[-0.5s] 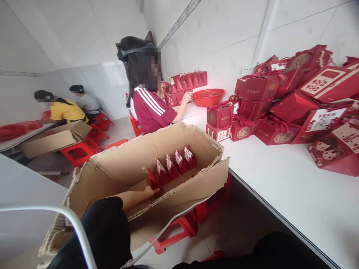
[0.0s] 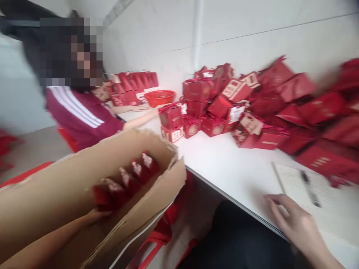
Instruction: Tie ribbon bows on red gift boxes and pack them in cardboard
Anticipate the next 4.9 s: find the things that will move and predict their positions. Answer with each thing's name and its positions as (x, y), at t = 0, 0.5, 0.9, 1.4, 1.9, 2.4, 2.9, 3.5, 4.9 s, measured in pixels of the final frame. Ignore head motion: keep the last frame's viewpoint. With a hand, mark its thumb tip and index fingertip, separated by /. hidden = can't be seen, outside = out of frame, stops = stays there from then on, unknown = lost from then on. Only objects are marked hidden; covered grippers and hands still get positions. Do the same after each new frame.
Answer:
red gift box with cartoon couple: (247, 132) (247, 132) (247, 132) (247, 132) (247, 132) (247, 132) (247, 132) (247, 132) (261, 191)
black and clear pen: (310, 188) (315, 181) (346, 177) (351, 187) (340, 180) (340, 181) (340, 181) (323, 185) (323, 185)
right hand: (270, 204)/(269, 205) (308, 179)/(310, 179) (327, 171)/(328, 172) (302, 168)/(313, 180) (296, 175)/(310, 186) (297, 175)/(311, 185) (300, 175)/(313, 186) (332, 176)/(320, 164) (292, 157)/(295, 154)

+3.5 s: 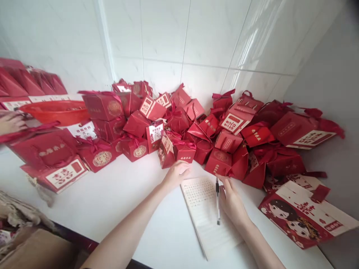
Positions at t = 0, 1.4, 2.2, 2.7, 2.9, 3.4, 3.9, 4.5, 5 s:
red gift box with cartoon couple: (166, 152) (172, 236) (170, 239) stops
left hand: (189, 169)/(191, 168) (163, 234)/(160, 215) (163, 228)/(181, 216) (163, 231)/(181, 215) (164, 229)/(180, 215) (165, 228)/(174, 206) (165, 233)/(179, 224) (167, 232)/(179, 229) (163, 235)/(181, 222)
right hand: (221, 187)/(214, 177) (169, 207)/(175, 198) (185, 238)/(170, 237) (182, 243)/(176, 246) (180, 237)/(177, 229) (180, 232)/(173, 226) (181, 235)/(174, 231) (179, 233)/(175, 238) (178, 236)/(173, 228)

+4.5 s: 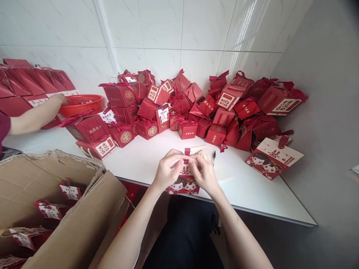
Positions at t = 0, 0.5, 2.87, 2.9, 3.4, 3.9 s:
red gift box with cartoon couple: (185, 178) (183, 180) (196, 204) (196, 202) (204, 224) (143, 214)
left hand: (183, 161)/(190, 159) (181, 163)/(191, 155) (168, 185)/(175, 172) (171, 191)/(174, 170) (190, 259)/(184, 210) (102, 237)/(136, 225)
right hand: (190, 161)/(188, 165) (189, 163)/(186, 161) (213, 177)/(201, 178) (213, 177)/(201, 178) (221, 187)/(224, 191) (210, 177)/(192, 170)

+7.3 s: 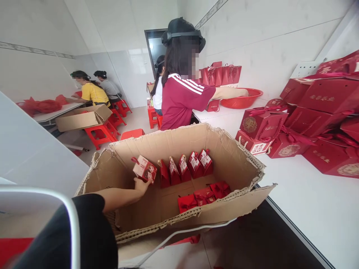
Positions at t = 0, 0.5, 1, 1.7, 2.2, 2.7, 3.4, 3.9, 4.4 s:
square red gift box with ribbon bow: (331, 93) (331, 93) (331, 93) (331, 93) (331, 93) (331, 93) (331, 93) (331, 93) (324, 88)

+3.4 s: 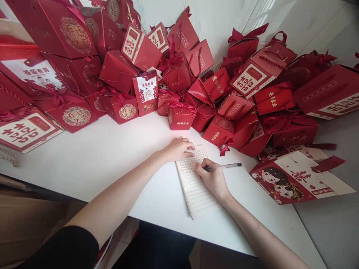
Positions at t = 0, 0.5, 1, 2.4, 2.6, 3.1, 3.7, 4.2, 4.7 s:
square red gift box with ribbon bow: (59, 31) (59, 31) (49, 34) (156, 188) (156, 190) (162, 187) (146, 224) (156, 198) (155, 204)
black and clear pen: (222, 167) (268, 226) stops
left hand: (194, 155)/(194, 151) (183, 144)/(188, 140) (73, 53)/(21, 19) (122, 178)/(124, 167) (125, 180)/(131, 179) (42, 176)/(40, 188) unknown
right hand: (196, 163)/(204, 173) (220, 157)/(213, 148) (218, 156)/(214, 154) (186, 189)/(180, 202) (187, 187)/(185, 199) (249, 174)/(252, 190) unknown

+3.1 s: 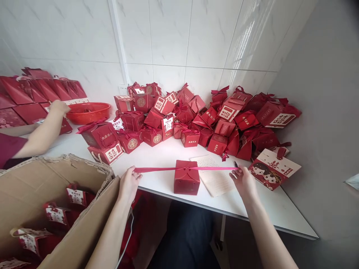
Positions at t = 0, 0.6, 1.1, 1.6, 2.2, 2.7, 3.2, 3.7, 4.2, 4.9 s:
square red gift box with ribbon bow: (187, 178) (186, 177) (186, 177) (185, 185) (185, 187) (184, 185) (184, 185) (183, 185) stops
left hand: (139, 164)/(136, 171) (180, 126)/(189, 123) (171, 145)/(172, 137) (181, 178)/(169, 181) (176, 176)/(169, 185) (172, 175)/(168, 186) (175, 178)/(171, 182) (171, 177)/(175, 179) (181, 169)/(184, 172) (185, 162)/(183, 162)
right hand: (235, 161)/(239, 171) (207, 119)/(190, 120) (208, 153)/(218, 168) (193, 174)/(197, 175) (196, 178)/(198, 187) (198, 178)/(202, 182) (193, 171)/(191, 175) (186, 172)/(180, 172) (184, 172)/(181, 167) (182, 172)/(179, 173)

